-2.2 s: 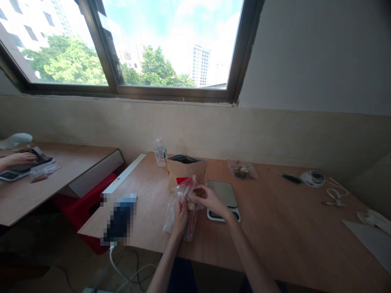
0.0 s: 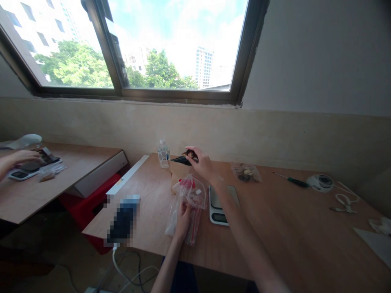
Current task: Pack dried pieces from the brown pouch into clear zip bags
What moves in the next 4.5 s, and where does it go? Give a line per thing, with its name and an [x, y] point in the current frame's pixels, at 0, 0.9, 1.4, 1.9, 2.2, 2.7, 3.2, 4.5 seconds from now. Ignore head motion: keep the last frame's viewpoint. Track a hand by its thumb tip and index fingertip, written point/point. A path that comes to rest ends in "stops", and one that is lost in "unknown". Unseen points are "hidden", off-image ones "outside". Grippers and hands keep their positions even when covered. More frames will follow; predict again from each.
clear zip bag: [191, 192] [193, 196] [191, 194] [195, 196] [196, 197] [194, 198] [206, 198] [196, 205]
few small dried pieces: [195, 195] [196, 197] [195, 200] [202, 201] [205, 199] hidden hidden hidden
left hand: [190, 201]/[192, 199] [193, 203]/[196, 208] [194, 205]/[196, 207] [194, 206]/[197, 208] [194, 204]/[197, 203] [192, 203]/[193, 203] [202, 204]/[204, 205] [187, 193]/[187, 195]
right hand: [188, 157]/[186, 149] [205, 179]/[199, 181] [200, 198]/[193, 199] [195, 202]/[193, 196] [200, 201]/[198, 194] [189, 163]/[183, 158] [216, 186]/[214, 187] [202, 208]/[206, 200]

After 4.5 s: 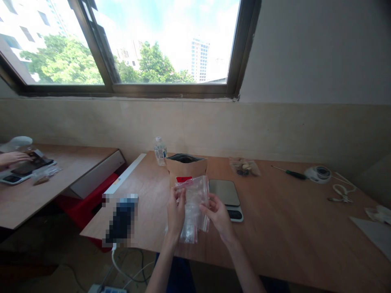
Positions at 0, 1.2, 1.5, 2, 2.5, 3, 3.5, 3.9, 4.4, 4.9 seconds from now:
clear zip bag: [194, 203] [184, 215] [180, 220] stops
clear zip bag: [244, 168] [246, 170] [263, 211] [235, 236] [228, 237] [212, 229] [211, 223] [221, 208] [195, 192] [191, 197]
handful of brown dried pieces: hidden hidden [264, 217] [236, 243] hidden hidden hidden [219, 211] [194, 200] [195, 201]
left hand: [185, 191]/[185, 192] [192, 205]/[190, 195] [202, 201]/[205, 194] [229, 240]/[227, 247] [223, 230]/[223, 242] [209, 215]/[205, 231] [211, 223]/[209, 238] [201, 224]/[201, 214] [199, 207]/[196, 194] [195, 206]/[200, 202]
right hand: [200, 205]/[204, 197] [253, 177]/[252, 176] [283, 196]/[286, 199] [244, 204]/[244, 207] [235, 209]/[239, 202] [212, 227]/[211, 228] [223, 213]/[221, 218] [242, 194]/[239, 198] [213, 191]/[209, 188] [195, 203]/[190, 189]

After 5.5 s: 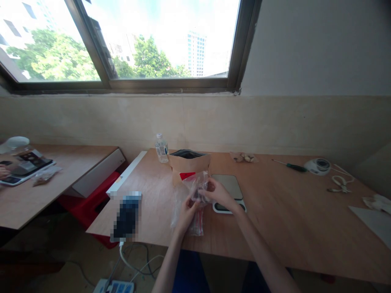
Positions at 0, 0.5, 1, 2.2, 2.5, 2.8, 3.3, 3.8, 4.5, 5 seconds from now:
handful of brown dried pieces: [202, 191] [201, 186] [200, 184] [191, 147] [194, 144] [190, 152] hidden hidden hidden hidden
pale dried piece: hidden hidden [203, 199] [201, 196] [201, 196] [201, 195] [202, 196] [200, 195] [207, 191] [208, 191]
left hand: [200, 200]/[200, 193] [202, 202]/[202, 197] [201, 202]/[200, 195] [199, 201]/[197, 194] [199, 201]/[197, 194] [199, 201]/[197, 194] [201, 202]/[199, 194] [199, 201]/[199, 195] [198, 201]/[195, 193] [194, 199]/[191, 200]
right hand: [200, 192]/[202, 186] [195, 190]/[197, 179] [197, 189]/[197, 180] [186, 152]/[185, 137] [189, 148]/[189, 134] [185, 156]/[183, 145] [204, 166]/[197, 167] [200, 191]/[197, 191] [203, 185]/[201, 188] [200, 192]/[199, 191]

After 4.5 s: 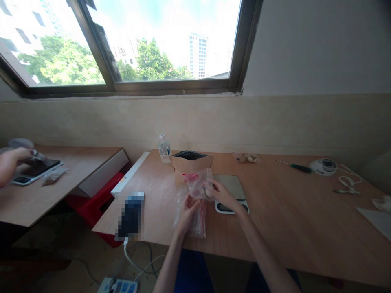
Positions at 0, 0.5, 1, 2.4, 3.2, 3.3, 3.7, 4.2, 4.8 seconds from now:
clear zip bag: [199, 184] [201, 186] [201, 187] [201, 189] [222, 209] [218, 211] [201, 210] [192, 210] [188, 208]
left hand: [199, 201]/[197, 193] [196, 199]/[193, 200] [197, 198]/[197, 198] [195, 199]/[195, 198] [213, 197]/[217, 195] [212, 196]/[214, 195] [191, 191]/[191, 190] [204, 201]/[204, 188] [202, 206]/[197, 194]
right hand: [205, 185]/[203, 188] [202, 192]/[201, 190] [203, 190]/[204, 190] [206, 164]/[204, 155] [231, 188]/[226, 193] [228, 190]/[223, 195] [231, 198]/[226, 203] [257, 209]/[250, 213] [255, 211]/[248, 210]

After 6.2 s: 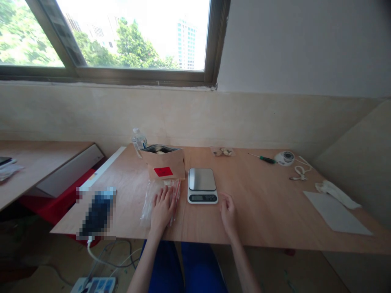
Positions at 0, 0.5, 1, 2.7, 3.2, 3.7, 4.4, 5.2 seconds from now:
handful of pale and tan dried pieces: hidden hidden hidden hidden hidden hidden [167, 147] [191, 162]
left hand: [174, 198]/[172, 188] [173, 199]/[172, 190] [160, 195]/[166, 191] [167, 156]/[165, 157] unknown

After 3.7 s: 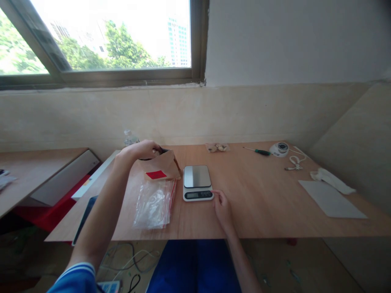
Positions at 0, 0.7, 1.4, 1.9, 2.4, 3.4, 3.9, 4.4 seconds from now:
handful of pale and tan dried pieces: hidden [158, 146] [181, 160] [195, 175] stops
right hand: [216, 193]/[211, 192] [215, 194]/[211, 193] [216, 192]/[212, 191] [199, 181]/[199, 179] [203, 172]/[202, 171] [223, 184]/[223, 181] stops

